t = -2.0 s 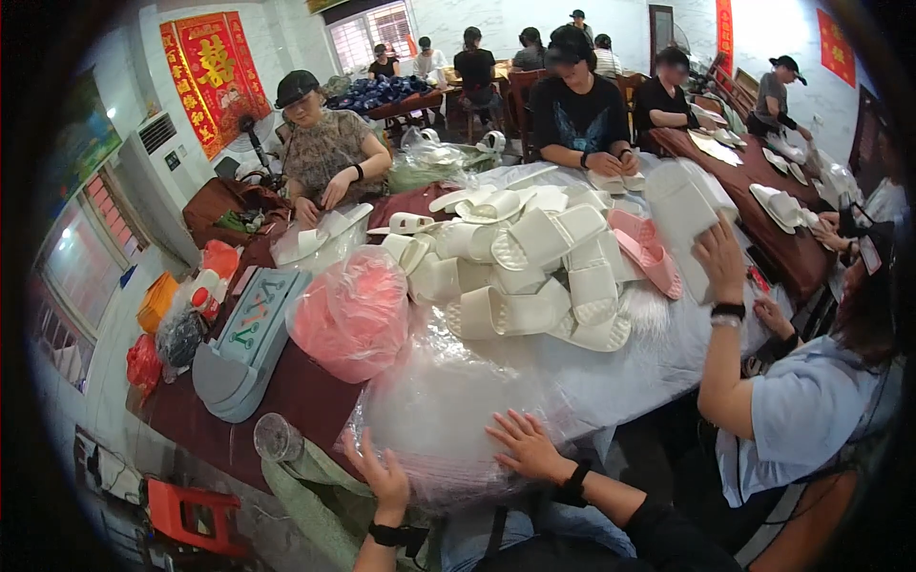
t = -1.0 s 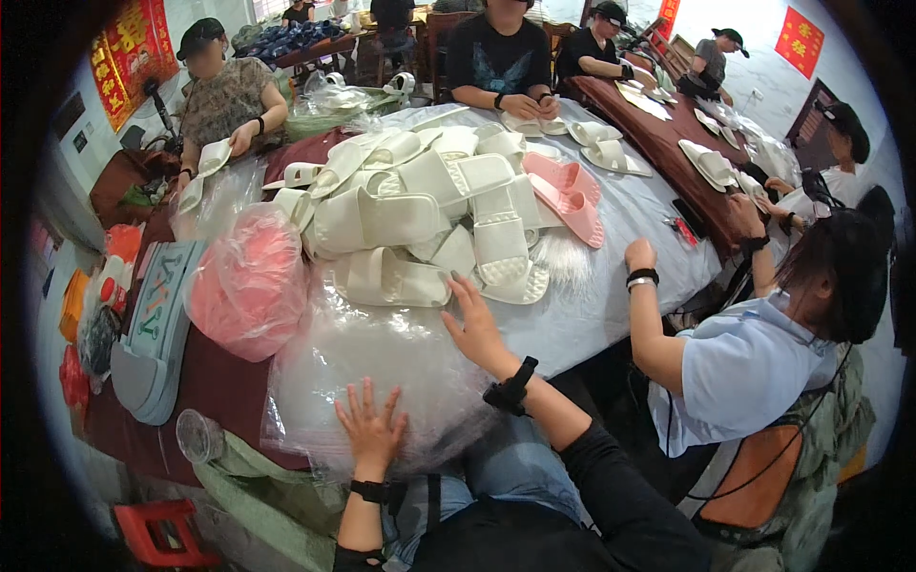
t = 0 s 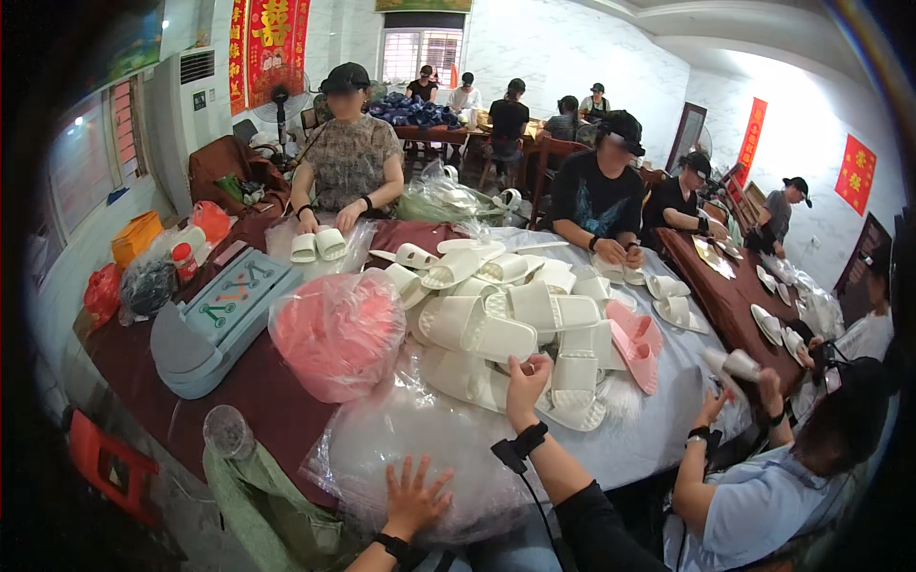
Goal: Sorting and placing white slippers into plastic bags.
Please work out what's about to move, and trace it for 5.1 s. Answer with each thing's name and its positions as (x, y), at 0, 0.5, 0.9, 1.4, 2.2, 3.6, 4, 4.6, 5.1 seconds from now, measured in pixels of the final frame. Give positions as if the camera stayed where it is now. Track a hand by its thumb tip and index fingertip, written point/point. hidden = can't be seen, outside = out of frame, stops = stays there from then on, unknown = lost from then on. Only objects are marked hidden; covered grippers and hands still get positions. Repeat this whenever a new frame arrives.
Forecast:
pair of white slippers: (477, 329) (468, 323) (467, 316) (506, 417) (477, 464) (470, 460) stops
right hand: (510, 357)/(516, 353) (505, 351)/(491, 345) (551, 369)/(532, 352) (596, 456)/(571, 441) (518, 498)/(509, 477) (466, 466)/(479, 433) (465, 468)/(482, 439) (464, 461)/(470, 438) (461, 459)/(465, 443)

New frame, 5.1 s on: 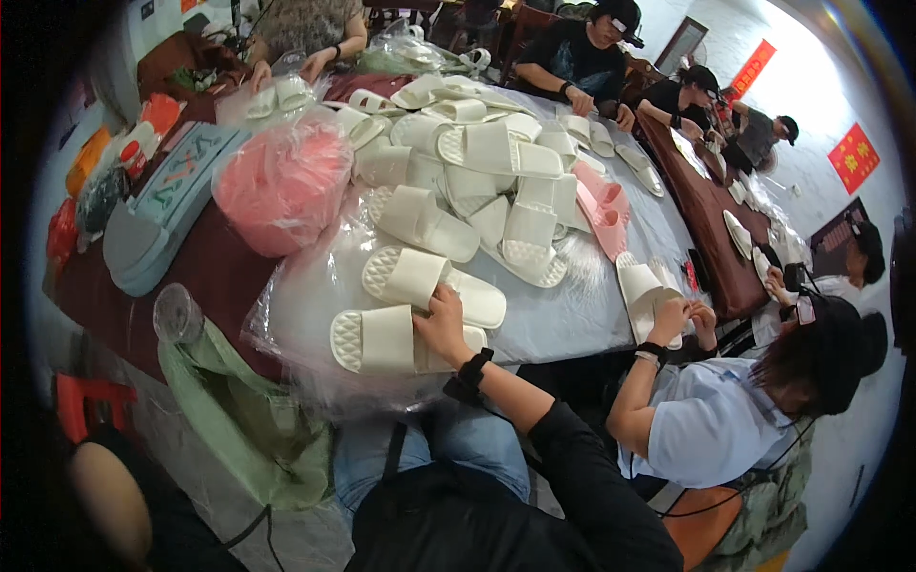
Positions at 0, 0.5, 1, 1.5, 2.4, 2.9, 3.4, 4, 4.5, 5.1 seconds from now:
pair of white slippers: (418, 315) (411, 300) (439, 367) (413, 431) (401, 433) (393, 435) (394, 430) (415, 438) (440, 414) (447, 402)
clear plastic bag: (346, 315) (346, 315) (346, 315) (346, 315) (396, 301) (400, 304) (430, 309) (437, 308) (452, 304) (419, 329)
left hand: (244, 469)/(242, 421) (303, 343)/(302, 322) (371, 377)/(372, 348) (344, 365)/(358, 335) (336, 345)/(337, 329) (322, 362)/(332, 333) (347, 327)/(364, 302) (368, 336)/(386, 308) (390, 355)/(405, 311) (390, 368)/(397, 332)
right hand: (413, 315)/(417, 297) (423, 312)/(422, 289) (469, 377)/(463, 353) (438, 423)/(419, 400) (423, 425)/(406, 405) (418, 426)/(399, 409) (424, 425)/(403, 406) (443, 431)/(422, 406) (477, 416)/(466, 393) (454, 433)/(451, 405)

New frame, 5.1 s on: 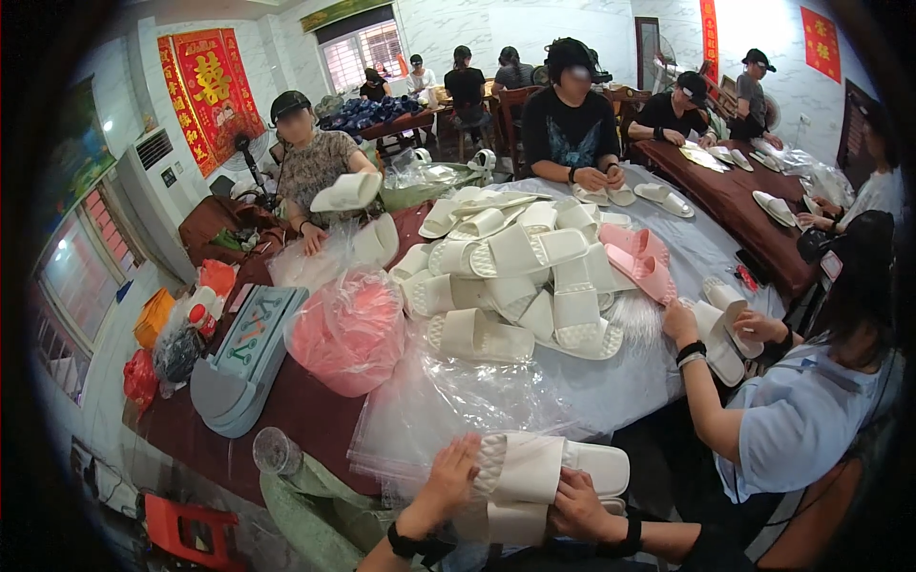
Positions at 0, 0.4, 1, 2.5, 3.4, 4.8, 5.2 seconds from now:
pair of white slippers: (537, 486) (544, 457) (502, 421) (477, 424) (477, 432) (336, 447) (251, 569)
clear plastic bag: (461, 436) (474, 437) (484, 431) (486, 430) (488, 437) (343, 452) (257, 570)
left hand: (478, 469)/(477, 437) (522, 484)/(513, 448) (563, 523)/(567, 489) (496, 483)/(502, 466) (491, 478)/(501, 467) (436, 507)/(447, 496) (326, 547)/(322, 541)
right hand: (549, 512)/(540, 488) (555, 485)/(555, 458) (512, 446)/(519, 423) (507, 484)/(501, 455) (537, 484)/(530, 471) (482, 472)/(478, 434) (491, 452)/(483, 422)

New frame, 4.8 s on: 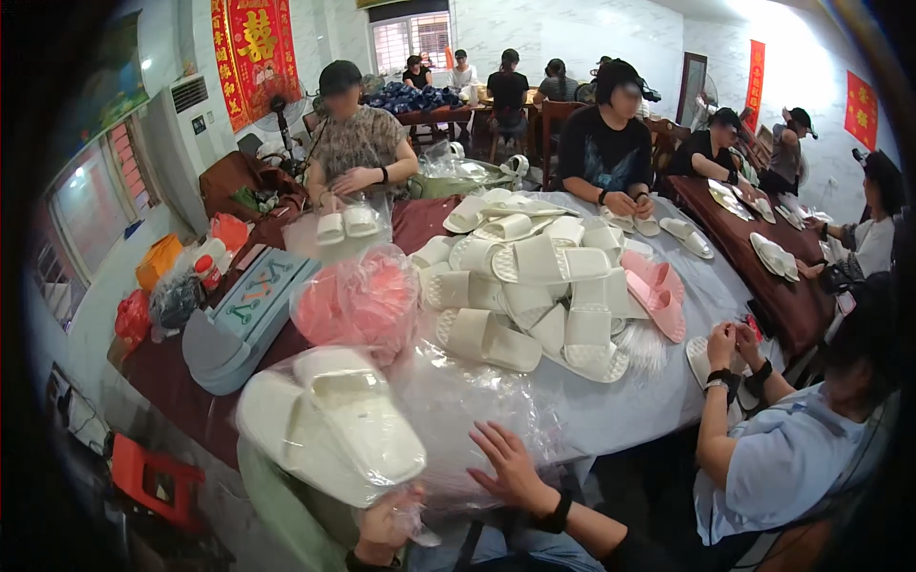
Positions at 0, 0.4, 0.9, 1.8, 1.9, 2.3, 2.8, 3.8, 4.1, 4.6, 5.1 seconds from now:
pair of white slippers: (334, 423) (206, 515) (272, 555) (329, 507) (347, 520) (347, 505) (324, 500) stops
clear plastic bag: (336, 429) (210, 515) (276, 558) (332, 509) (350, 522) (350, 507) (326, 503) stops
green woven sack: (293, 518) (293, 518) (293, 518) (293, 518) (293, 518) (293, 518) (293, 518) (313, 502) (316, 498) (320, 504) (325, 506)
left hand: (416, 500)/(429, 491) (292, 522)/(289, 514) (379, 566)/(370, 559) (364, 563)/(365, 562) (357, 561)/(362, 564) (335, 535)/(339, 542) (339, 530)/(343, 525) (322, 534)/(302, 535) (396, 538)/(379, 526) (407, 557)/(406, 543) outside/(442, 562)
right hand: (468, 473)/(472, 434) (477, 454)/(475, 424) (494, 454)/(495, 424) (459, 460)/(460, 431) (459, 459)/(461, 429) (458, 459)/(459, 430) (468, 458)/(468, 429) (470, 457)/(470, 428) (474, 457)/(474, 427) stops

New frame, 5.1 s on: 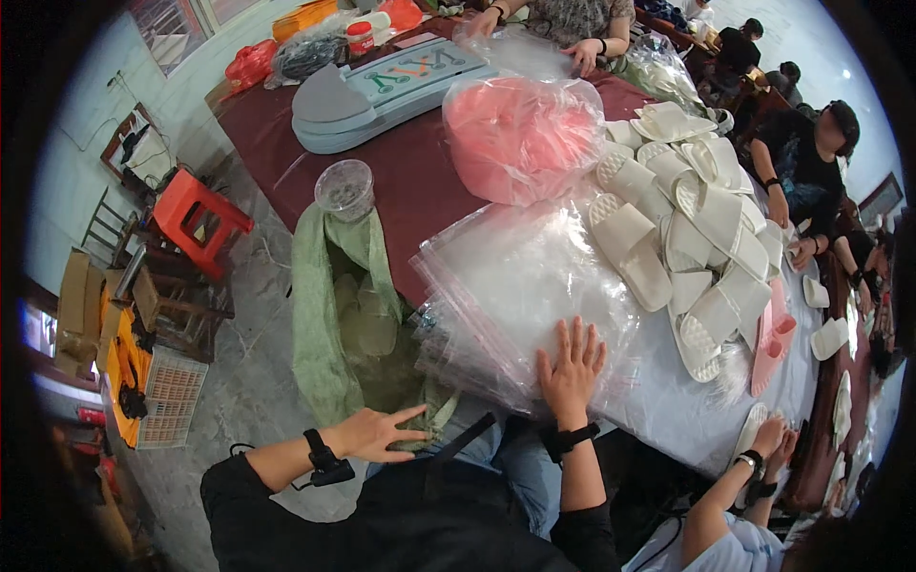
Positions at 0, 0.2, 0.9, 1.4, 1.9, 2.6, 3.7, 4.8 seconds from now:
pair of white slippers: (708, 319) (708, 319) (708, 319) (708, 319) (708, 319) (708, 319) (706, 290) (689, 307)
left hand: (405, 450)/(429, 436) (403, 444)/(416, 429) (398, 310)/(402, 319) (439, 319)/(427, 276) (531, 340)/(546, 317) (540, 347)/(552, 321) stops
right hand: (544, 352)/(565, 323) (542, 351)/(563, 321) (538, 350)/(561, 322) (532, 346)/(554, 317) (545, 351)/(557, 323) (713, 316)/(750, 315) (734, 320)/(735, 311) (737, 341)/(734, 323)

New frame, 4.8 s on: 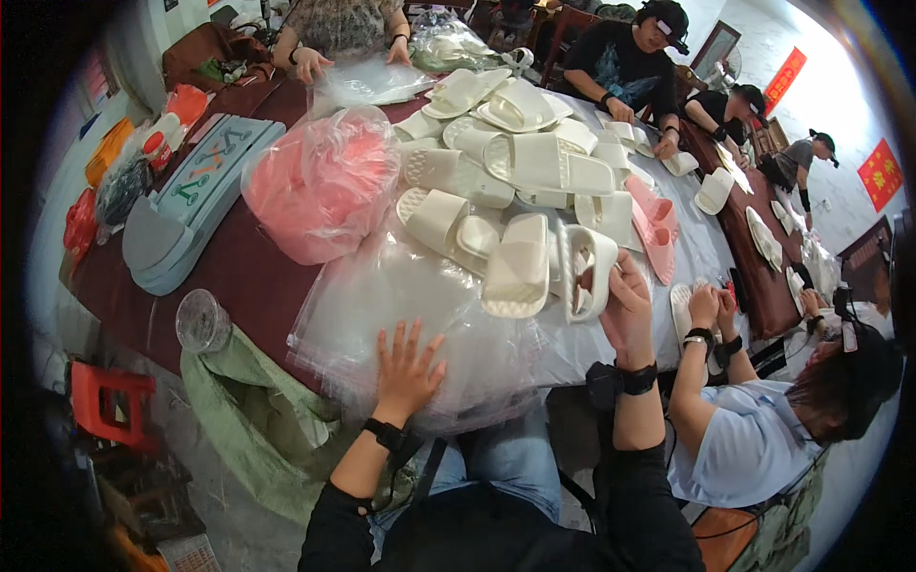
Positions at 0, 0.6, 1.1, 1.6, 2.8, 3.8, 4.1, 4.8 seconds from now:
pair of white slippers: (548, 267) (518, 302) (512, 294) (451, 296) (426, 305) (537, 349) (530, 380) (465, 462)
left hand: (441, 364)/(438, 338) (441, 364)/(439, 334) (439, 363)/(437, 334) (431, 369)/(429, 341) (447, 374)/(437, 339) (460, 390)/(452, 372) (428, 401)/(440, 378) (440, 390)/(456, 361)
right hand: (613, 270)/(602, 255) (551, 328)/(541, 311) (501, 322)/(508, 297) (452, 305)/(470, 312) (403, 298)/(420, 298) (566, 333)/(560, 341) (567, 374)/(549, 374) (498, 449)/(485, 456)

